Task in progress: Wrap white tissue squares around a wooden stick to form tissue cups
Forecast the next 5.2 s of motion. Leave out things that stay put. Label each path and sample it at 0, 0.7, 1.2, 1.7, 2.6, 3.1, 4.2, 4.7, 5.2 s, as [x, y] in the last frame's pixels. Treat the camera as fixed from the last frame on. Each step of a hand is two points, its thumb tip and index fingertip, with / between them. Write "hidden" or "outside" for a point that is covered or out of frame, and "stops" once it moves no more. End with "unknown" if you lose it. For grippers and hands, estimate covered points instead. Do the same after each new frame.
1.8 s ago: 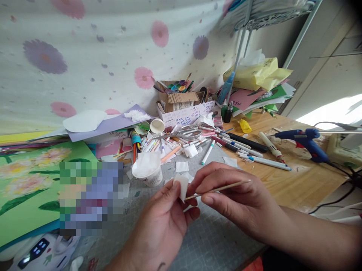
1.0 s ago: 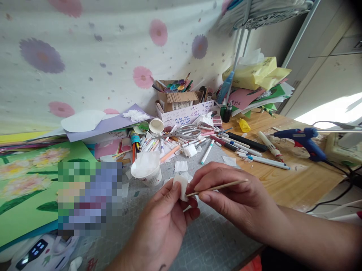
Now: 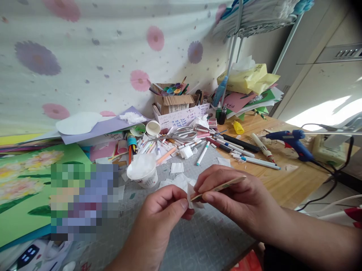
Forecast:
flat wooden stick with green print: [218, 188] [220, 187] [223, 184] [231, 163] [233, 169] [215, 179] [222, 174] [224, 176] [215, 185]
white tissue square: [191, 196] [191, 197] [194, 198] [186, 193] [182, 192] [193, 205] [196, 205] [196, 199] [190, 195]
left hand: [189, 199]/[191, 208] [193, 200]/[191, 212] [190, 200]/[190, 211] [178, 193]/[177, 204] [178, 195]/[172, 201] [187, 200]/[189, 201] [188, 195]/[185, 202] [188, 192]/[187, 194] [188, 195]/[190, 205]
right hand: [204, 197]/[201, 201] [205, 195]/[204, 199] [208, 191]/[205, 197] [221, 166]/[221, 170] [219, 174]/[219, 178] [202, 184]/[202, 191] [213, 177]/[212, 181] [211, 183]/[213, 191] [200, 193]/[201, 200]

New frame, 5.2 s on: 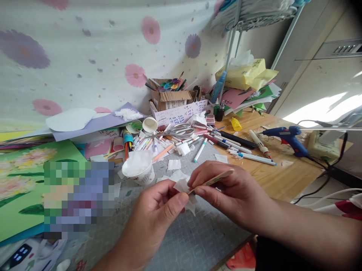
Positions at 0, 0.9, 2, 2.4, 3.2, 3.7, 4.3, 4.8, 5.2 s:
flat wooden stick with green print: [211, 181] [200, 173] [218, 182] [222, 187] [218, 183] [225, 185] [225, 190] stops
white tissue square: [186, 192] [177, 191] [179, 198] [177, 198] [182, 199] [180, 202] stops
left hand: [184, 191]/[186, 201] [167, 176]/[161, 191] [184, 196]/[183, 202] [179, 188]/[181, 198] [192, 201]/[186, 209] [184, 198]/[185, 202] [185, 197]/[185, 206] [185, 200]/[184, 209] [185, 200]/[183, 210]
right hand: [196, 189]/[196, 196] [191, 182]/[190, 183] [206, 188]/[205, 194] [208, 202]/[201, 203] [202, 192]/[196, 195] [207, 197]/[199, 199] [207, 203]/[199, 206] stops

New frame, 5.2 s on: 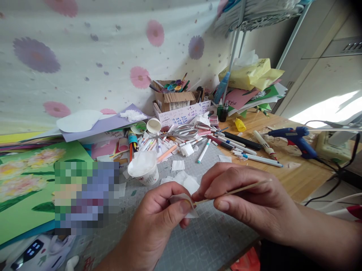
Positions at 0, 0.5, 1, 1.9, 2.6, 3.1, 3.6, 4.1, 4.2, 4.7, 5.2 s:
flat wooden stick with green print: [233, 191] [234, 193] [234, 194] [224, 190] [215, 183] [217, 178] [206, 176] [225, 168] stops
white tissue square: [186, 204] [185, 204] [185, 205] [185, 197] [189, 196] [185, 189] [183, 191] [190, 191] stops
left hand: [190, 201]/[188, 210] [190, 199]/[188, 209] [189, 198]/[189, 210] [187, 194]/[192, 197] [183, 191]/[186, 198] [172, 175]/[170, 185] [169, 180]/[169, 186] [174, 182]/[176, 185] [177, 186]/[180, 190] [187, 193]/[189, 199] [194, 198]/[196, 202]
right hand: [212, 205]/[207, 206] [212, 207]/[207, 209] [212, 209]/[207, 211] [205, 202]/[199, 205] [200, 191]/[203, 200] [206, 187]/[207, 190] [199, 187]/[199, 191] [222, 177]/[220, 178] [224, 179]/[223, 181] [224, 176]/[222, 178] [216, 173]/[218, 178]

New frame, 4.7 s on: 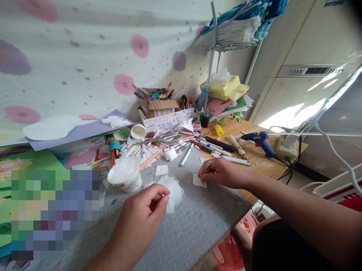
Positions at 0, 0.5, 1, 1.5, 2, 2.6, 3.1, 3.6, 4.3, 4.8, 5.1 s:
flat wooden stick with green print: [205, 169] [202, 170] [186, 174] [183, 170] [190, 184] [190, 179] [203, 158] [191, 179] stops
white tissue square: [199, 181] [192, 185] [168, 193] [166, 191] [169, 194] [168, 197] [180, 174] [166, 196] [156, 196] [158, 199] [160, 202]
left hand: [168, 196]/[170, 202] [174, 200]/[176, 203] [169, 193]/[170, 203] [166, 191]/[167, 201] [171, 197]/[170, 206] [165, 199]/[163, 209] [152, 198]/[151, 203] [168, 197]/[167, 186] [163, 189]/[165, 195] [161, 190]/[164, 192] [165, 194]/[166, 196]
right hand: [203, 177]/[202, 180] [194, 175]/[197, 180] [179, 179]/[177, 185] [177, 171]/[177, 180] [183, 188]/[182, 193] [179, 184]/[178, 189] [195, 160]/[191, 163] [184, 182]/[180, 190] [180, 179]/[175, 183] [178, 182]/[171, 186] [178, 184]/[171, 186]

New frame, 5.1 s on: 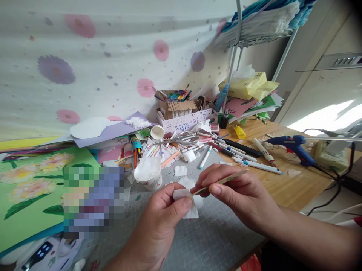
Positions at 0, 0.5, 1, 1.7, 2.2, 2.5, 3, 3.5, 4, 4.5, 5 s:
flat wooden stick with green print: [220, 182] [216, 184] [218, 183] [223, 184] [221, 185] [223, 184] [223, 185] [223, 186] [223, 189] [227, 193] [234, 203]
left hand: [191, 195]/[192, 198] [190, 194]/[189, 201] [193, 196]/[192, 209] [192, 196]/[191, 201] [189, 192]/[190, 202] [190, 195]/[189, 196] [194, 200]/[187, 197] [189, 193]/[188, 197] [189, 193]/[190, 200] [192, 196]/[191, 202] [194, 199]/[195, 202]
right hand: [209, 188]/[202, 189] [211, 187]/[205, 190] [212, 186]/[206, 191] [211, 193]/[206, 191] [210, 194]/[204, 194] [211, 196]/[205, 195] [212, 195]/[205, 195] [212, 194]/[204, 192] [210, 198]/[202, 200] [213, 203]/[205, 205] [215, 212]/[209, 216]

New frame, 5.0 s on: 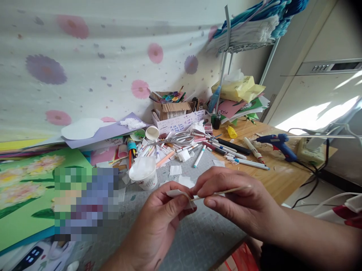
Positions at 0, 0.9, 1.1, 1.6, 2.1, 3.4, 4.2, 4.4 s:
flat wooden stick with green print: [222, 193] [213, 186] [209, 185] [211, 159] [213, 170] [204, 181] [210, 170] [217, 164]
white tissue square: [183, 197] [187, 191] [185, 189] [177, 183] [190, 183] [185, 189] [185, 191] [180, 188]
left hand: [187, 194]/[188, 196] [189, 198]/[186, 203] [188, 194]/[186, 203] [175, 189]/[172, 197] [181, 187]/[177, 175] [188, 190]/[186, 202] [182, 193]/[180, 201] [177, 192]/[173, 201]
right hand: [205, 203]/[199, 205] [200, 192]/[197, 195] [197, 191]/[195, 195] [202, 160]/[204, 166] [204, 174]/[203, 181] [195, 187]/[195, 191] [201, 174]/[201, 178] [206, 165]/[209, 170]

